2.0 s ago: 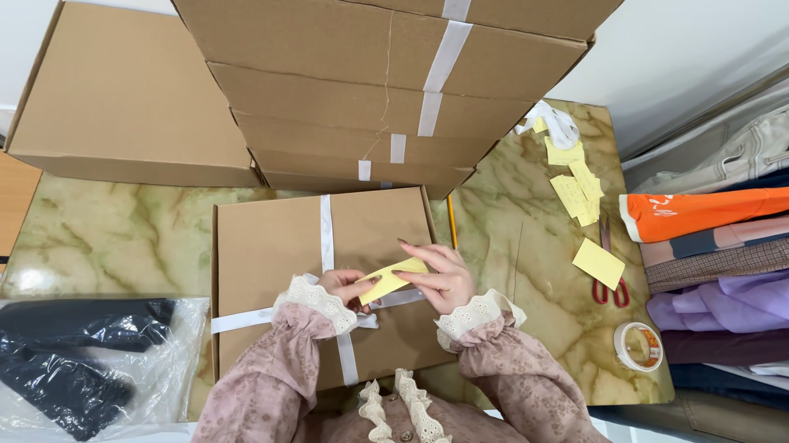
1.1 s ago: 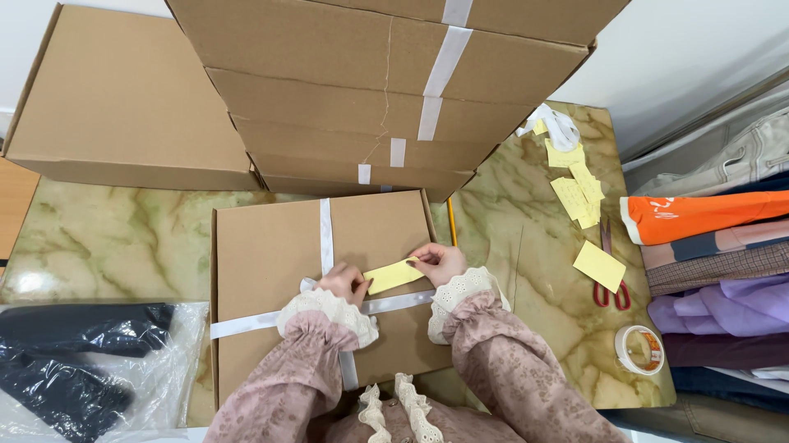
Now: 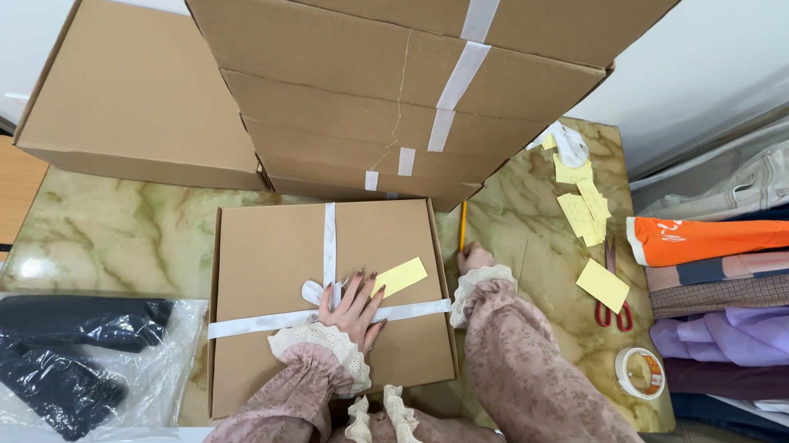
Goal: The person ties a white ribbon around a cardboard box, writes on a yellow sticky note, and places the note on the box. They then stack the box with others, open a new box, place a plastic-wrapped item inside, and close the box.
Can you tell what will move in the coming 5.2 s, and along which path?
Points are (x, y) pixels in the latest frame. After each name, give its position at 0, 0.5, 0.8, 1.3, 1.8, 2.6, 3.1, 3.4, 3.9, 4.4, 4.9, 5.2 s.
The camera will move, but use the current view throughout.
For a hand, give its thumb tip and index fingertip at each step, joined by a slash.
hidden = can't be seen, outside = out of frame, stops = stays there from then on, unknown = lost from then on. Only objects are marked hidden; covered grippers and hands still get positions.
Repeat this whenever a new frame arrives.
yellow sticky note: (398, 277) (397, 277) (394, 279) stops
yellow pencil with eraser: (464, 229) (530, 257) (478, 264) (446, 265) (422, 268) (413, 272) (424, 260) (429, 261) (423, 264) stops
right hand: (460, 253)/(465, 254) (481, 261)/(488, 257) (422, 259)/(417, 255) (390, 251)/(382, 268) (372, 266)/(382, 281) (366, 268)/(380, 281) (372, 260)/(383, 278) (371, 259)/(381, 273) (372, 266)/(381, 276) (370, 269)/(382, 281) stops

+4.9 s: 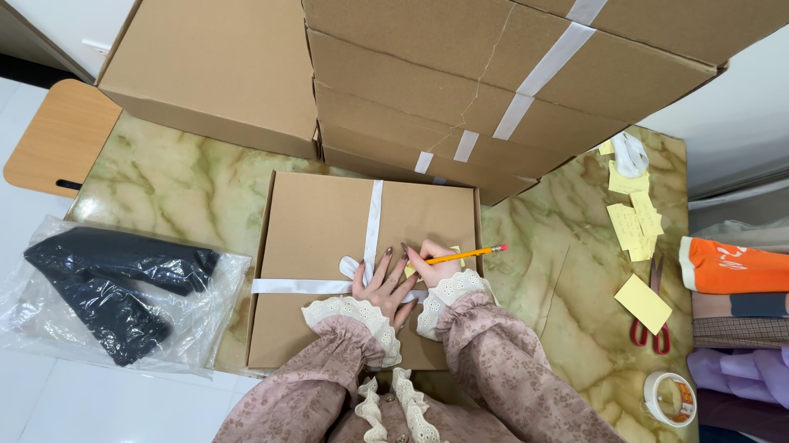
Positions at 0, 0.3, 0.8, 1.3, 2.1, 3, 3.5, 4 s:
right hand: (408, 250)/(420, 265) (410, 250)/(421, 266) (411, 250)/(423, 267) (412, 249)/(424, 267) (414, 248)/(426, 267) (418, 245)/(428, 267) (423, 245)/(431, 267) (426, 243)/(434, 264)

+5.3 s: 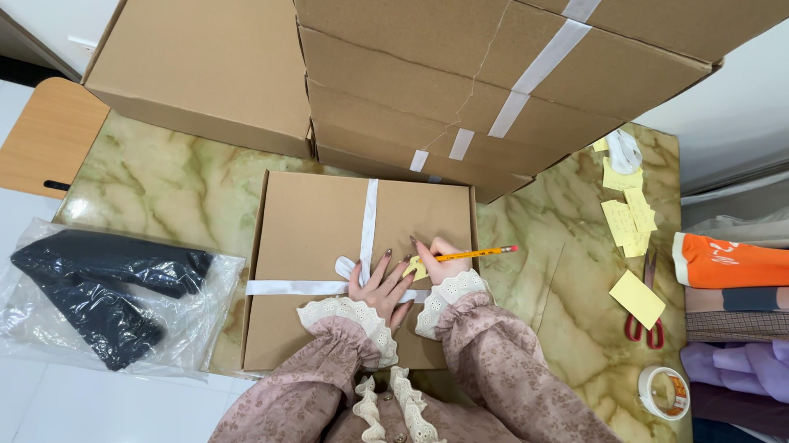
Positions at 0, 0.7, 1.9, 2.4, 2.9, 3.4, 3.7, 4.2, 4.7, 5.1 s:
yellow pencil with eraser: (470, 255) (472, 255) (475, 255) (475, 253) (489, 249) (488, 268) (487, 257) (478, 252) stops
right hand: (418, 244)/(431, 264) (423, 242)/(431, 262) (425, 241)/(433, 261) (431, 242)/(437, 262) (432, 235)/(432, 245) (429, 237)/(429, 244) (430, 237)/(432, 256) stops

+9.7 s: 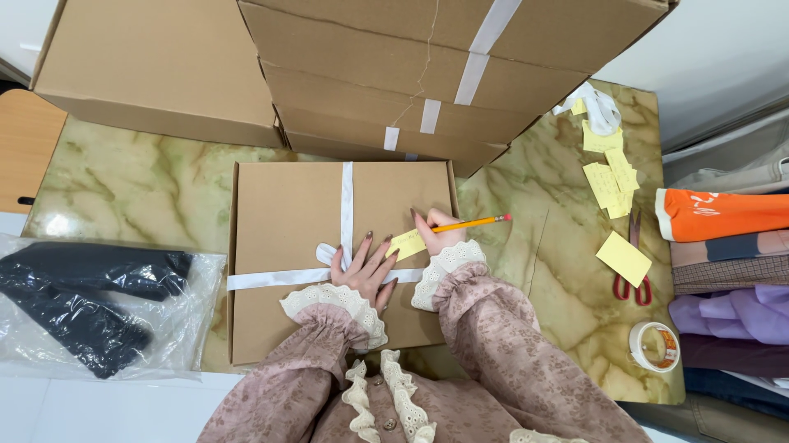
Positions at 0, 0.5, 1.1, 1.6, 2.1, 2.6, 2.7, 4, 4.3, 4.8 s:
yellow pencil with eraser: (467, 224) (469, 225) (469, 222) (470, 222) (472, 222) (473, 224) (473, 222) (537, 220) (516, 202) (506, 198)
right hand: (414, 217)/(426, 234) (415, 217)/(428, 233) (417, 214)/(430, 233) (419, 214)/(430, 233) (422, 212)/(432, 233) (422, 212)/(433, 232) (425, 211)/(433, 233) (493, 221)/(497, 239) (498, 224)/(504, 231) (492, 213)/(500, 201)

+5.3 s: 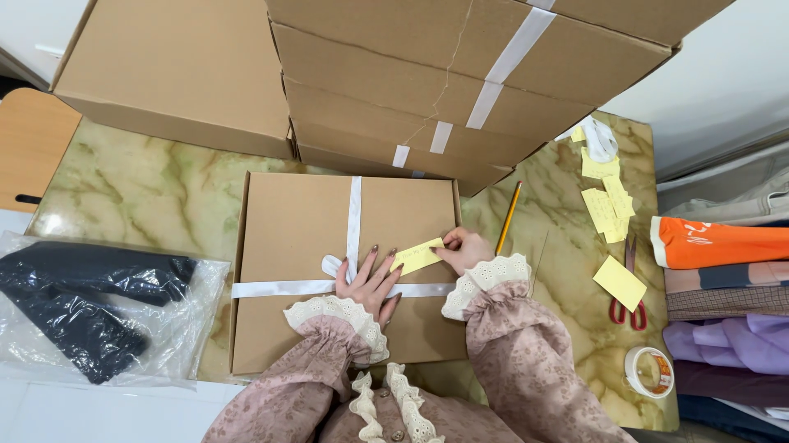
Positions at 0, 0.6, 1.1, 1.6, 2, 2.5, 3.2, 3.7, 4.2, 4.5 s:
yellow sticky note: (418, 256) (419, 260) (418, 265) (411, 267) (405, 271) (406, 279) (404, 285) (405, 287) stops
left hand: (399, 294)/(400, 271) (399, 294)/(399, 267) (387, 296)/(378, 285) (384, 293)/(379, 289) (388, 292)/(385, 293) (384, 290)/(383, 289) (386, 286)/(383, 275) (384, 288)/(378, 280) (387, 291)/(380, 279) (345, 260)/(330, 240)
right hand: (435, 253)/(445, 246) (439, 253)/(446, 233) (441, 263)/(440, 248) (436, 268)/(434, 256) (432, 270)/(427, 262) (433, 276)/(428, 269) (430, 280)/(426, 273) (428, 283)/(424, 273) (438, 263)/(434, 254) (470, 262)/(482, 245)

